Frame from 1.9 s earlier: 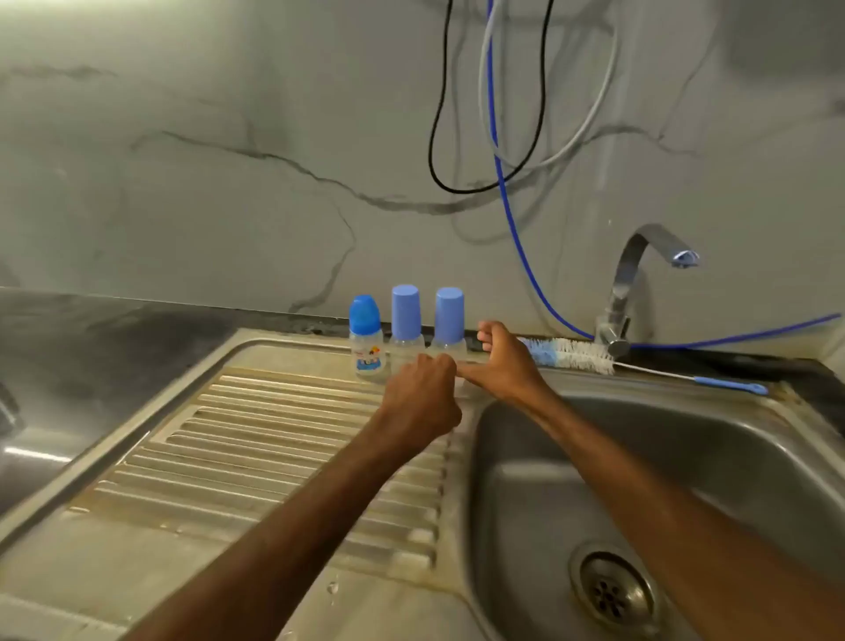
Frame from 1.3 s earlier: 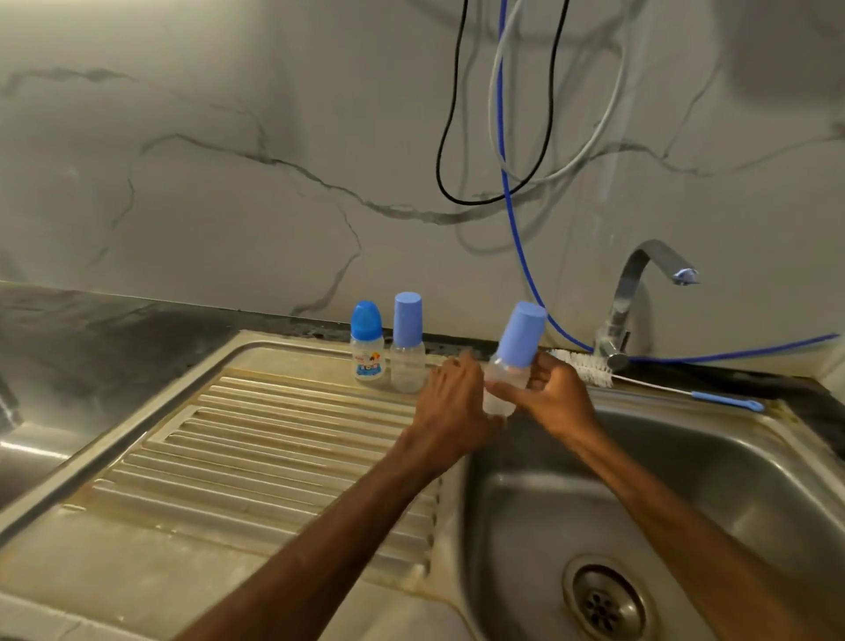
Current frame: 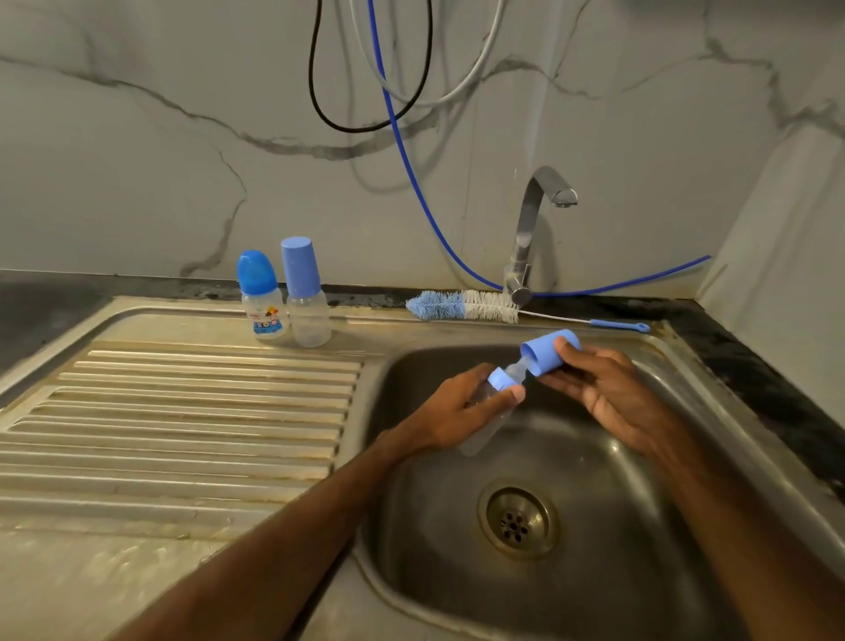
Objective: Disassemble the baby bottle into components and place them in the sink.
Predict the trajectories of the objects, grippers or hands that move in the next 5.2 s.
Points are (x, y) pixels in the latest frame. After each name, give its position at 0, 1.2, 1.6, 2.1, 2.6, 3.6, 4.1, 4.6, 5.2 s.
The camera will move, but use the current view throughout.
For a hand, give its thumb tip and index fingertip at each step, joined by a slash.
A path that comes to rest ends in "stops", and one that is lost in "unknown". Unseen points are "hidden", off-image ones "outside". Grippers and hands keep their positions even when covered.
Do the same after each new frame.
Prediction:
clear baby bottle body: (485, 420) (486, 430) (479, 423) (487, 395) (496, 398) (501, 363) (460, 403) (444, 446) (437, 447)
light blue bottle cap: (549, 352) (580, 447) (586, 455) stops
light blue screw ring: (503, 381) (502, 392) (494, 388) (504, 376) (519, 366) (545, 364) (525, 401) (509, 420) (508, 426)
clear bottle nipple: (518, 369) (511, 376) (504, 374) (519, 364) (535, 357) (567, 362) (540, 393) (521, 409) (520, 413)
left hand: (523, 386)/(511, 386) (519, 408)/(503, 381) (514, 406)/(496, 378) (523, 409)/(498, 366) (525, 409)/(509, 385) (490, 341)/(482, 363) (476, 403)/(448, 374) (455, 443)/(444, 394) (448, 448)/(439, 396)
right hand: (558, 342)/(544, 343) (581, 452)/(588, 441) (533, 400)/(533, 373) (495, 387)/(505, 368) (515, 375)/(517, 355) (548, 373)/(541, 351) (521, 416)/(523, 393) (502, 436)/(504, 414) (504, 443)/(502, 418)

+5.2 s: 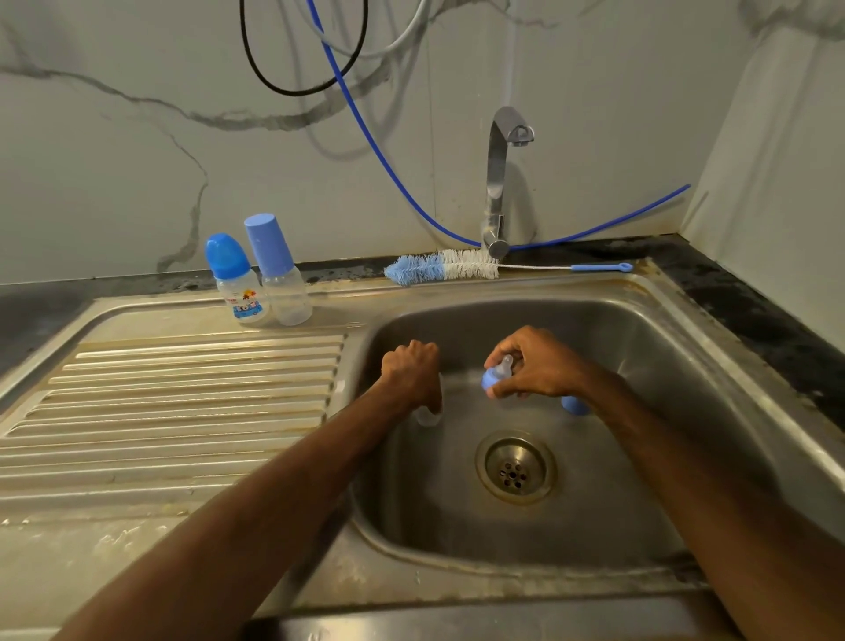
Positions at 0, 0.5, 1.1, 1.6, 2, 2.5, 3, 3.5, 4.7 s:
clear baby bottle body: (428, 407) (406, 391) stops
light blue screw ring: (495, 379) (495, 344) (497, 360) (489, 340) (487, 350) (501, 355) (533, 353) (534, 383) (532, 409)
clear bottle nipple: (506, 365) (515, 339) (500, 345) (488, 350) (478, 354) (491, 361) (478, 355) (486, 363) (473, 363)
left hand: (440, 407)/(427, 358) (513, 372)/(499, 338) (515, 374)/(506, 371) (508, 352)/(504, 345) (504, 363)/(495, 359) (513, 376)/(508, 369) (499, 367)/(486, 359) (493, 365)/(491, 355) (488, 368)/(471, 355)
right hand: (493, 395)/(489, 372) (498, 351)/(500, 333) (515, 362)/(509, 350) (509, 336)/(502, 326) (507, 350)/(486, 349) (500, 356)/(499, 351) (523, 350)/(522, 343) (535, 401)/(532, 376) (488, 364)/(483, 358)

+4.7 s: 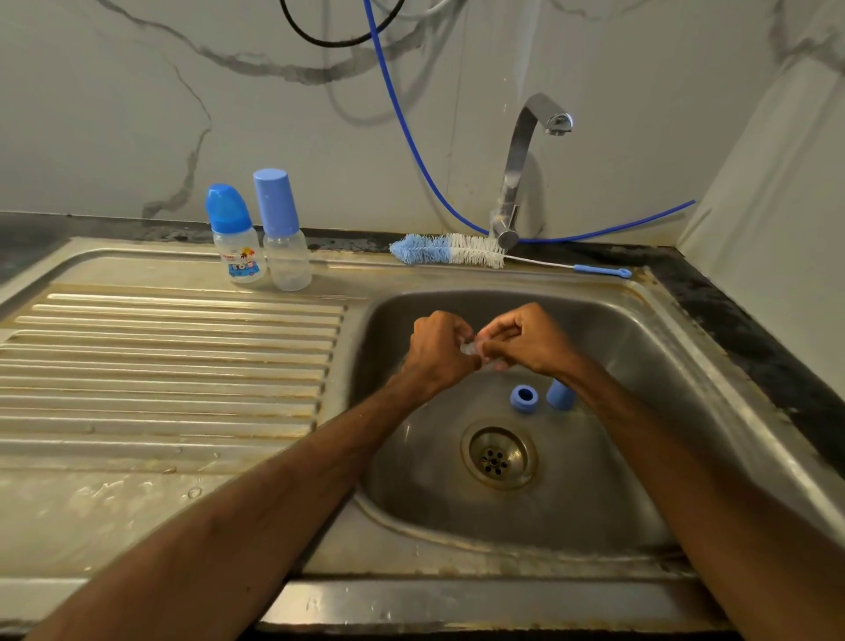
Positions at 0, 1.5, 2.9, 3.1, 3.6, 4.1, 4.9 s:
clear bottle nipple: (471, 349) (471, 370) (453, 401) stops
clear baby bottle body: (288, 262) (288, 262) (288, 262) (316, 273) (391, 305) (475, 340) (467, 383)
light blue bottle cap: (276, 202) (276, 202) (276, 202) (297, 203) (353, 203) (509, 310) (559, 314)
left hand: (486, 355)/(470, 341) (441, 329)/(448, 308) (397, 286)/(400, 261) (319, 220)/(295, 145) (346, 227)/(354, 185) (520, 335)/(491, 272) (506, 324)/(509, 348)
right hand: (486, 351)/(482, 345) (479, 373)/(459, 366) (434, 332)/(430, 326) (426, 331)/(422, 323) (436, 314)/(434, 306) (529, 282)/(524, 280) (554, 304)/(542, 301)

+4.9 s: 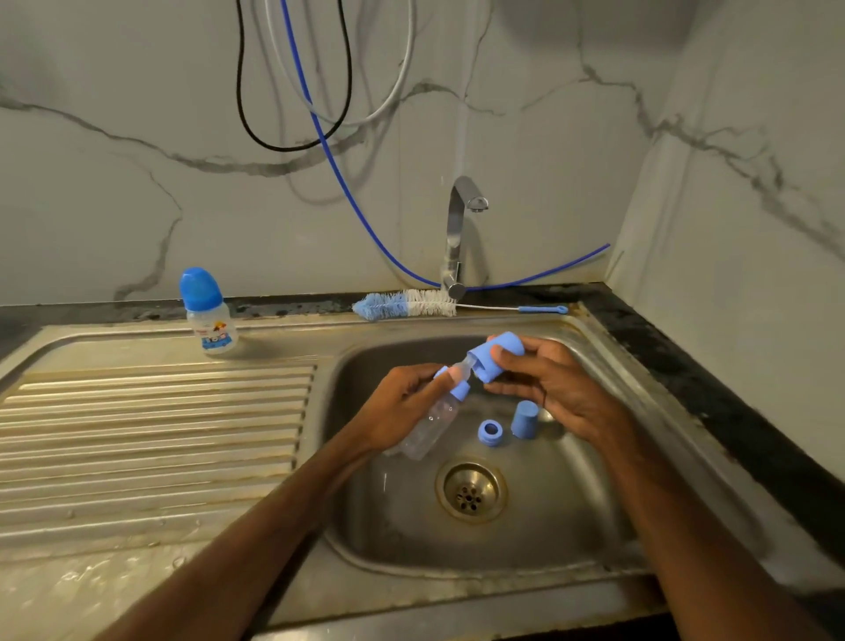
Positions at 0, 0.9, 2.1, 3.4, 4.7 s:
clear baby bottle body: (430, 426) (433, 428) (428, 426) (444, 380) (418, 377)
light blue bottle cap: (496, 357) (540, 442) (548, 455) stops
light blue screw ring: (453, 383) (446, 386) (449, 391) (485, 358) (484, 372)
clear bottle nipple: (465, 367) (453, 367) (462, 375) (505, 352) (506, 372)
left hand: (456, 370)/(462, 389) (463, 391)/(444, 370) (468, 401)/(452, 375) (434, 346)/(451, 380) (391, 336)/(390, 379)
right hand: (495, 348)/(486, 345) (537, 456)/(548, 439) (494, 371)/(501, 380) (481, 367)/(471, 359) (484, 398)/(477, 358)

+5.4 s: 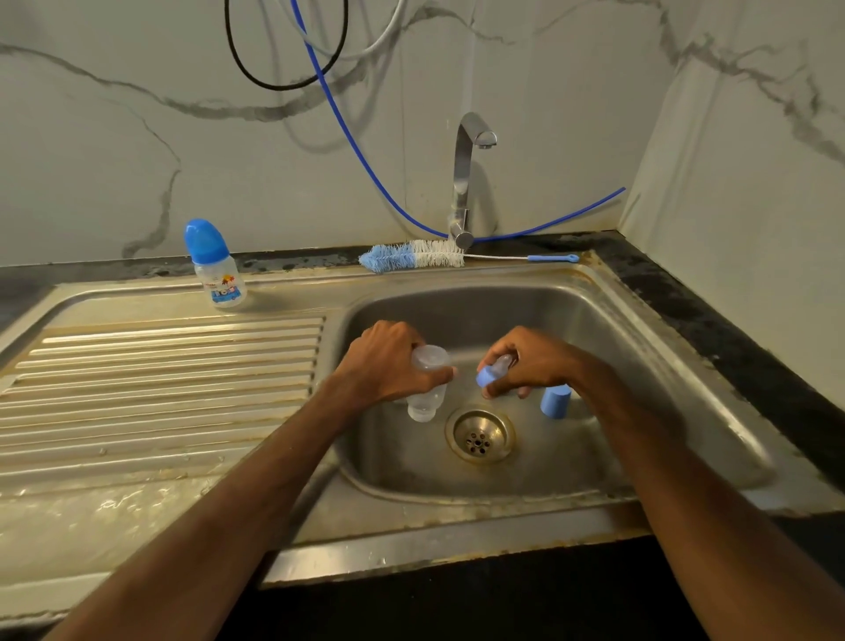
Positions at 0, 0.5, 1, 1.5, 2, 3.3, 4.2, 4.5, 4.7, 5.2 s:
clear baby bottle body: (428, 383) (402, 419) (394, 424) (394, 425) (388, 432) stops
light blue screw ring: (488, 378) (484, 386) (482, 388) (481, 389) (457, 351) (435, 348) (440, 339) (478, 339) (498, 362) (514, 409)
clear bottle nipple: (502, 365) (497, 373) (495, 375) (494, 375) hidden hidden (430, 344) (438, 351) (435, 349) (433, 356)
left hand: (456, 369)/(421, 361) (411, 422)/(402, 374) (407, 422)/(395, 369) (409, 420)/(394, 367) (479, 378)/(470, 349) (462, 355)/(456, 350) (467, 351)/(450, 344) (461, 352)/(453, 344) (462, 340)/(454, 356) (464, 348)/(458, 356)
right hand: (489, 394)/(485, 373) (485, 399)/(480, 379) (485, 403)/(478, 380) (484, 406)/(476, 384) (458, 363)/(462, 351) (459, 356)/(450, 340) (447, 328)/(444, 342) (476, 324)/(471, 333) (495, 364)/(495, 358) (507, 416)/(519, 388)

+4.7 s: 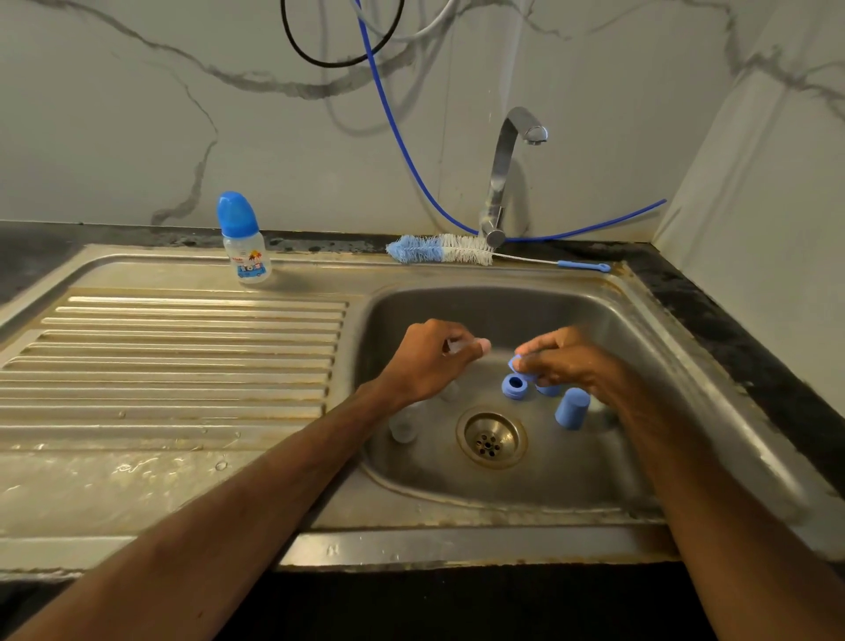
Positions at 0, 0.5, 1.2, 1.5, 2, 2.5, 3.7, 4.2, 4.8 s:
light blue screw ring: (522, 366) (529, 416) (525, 427) (534, 424) stops
clear bottle nipple: (459, 346) (458, 353) (458, 357) (458, 359) (457, 375) (457, 389) (443, 423) stops
left hand: (487, 340)/(477, 355) (489, 348)/(481, 356) (490, 356)/(482, 365) (490, 358)/(482, 367) (477, 364)/(471, 365) (473, 339)/(449, 365) (449, 318)/(437, 343) (434, 283)/(428, 299) (291, 251)/(214, 227)
right hand: (517, 368)/(517, 362) (521, 421)/(536, 395) (538, 420)/(526, 413) (545, 408)/(535, 400) (501, 394)/(486, 379) (465, 396)/(454, 385) (464, 406)/(449, 399) (442, 359)/(424, 358) (425, 347)/(413, 346)

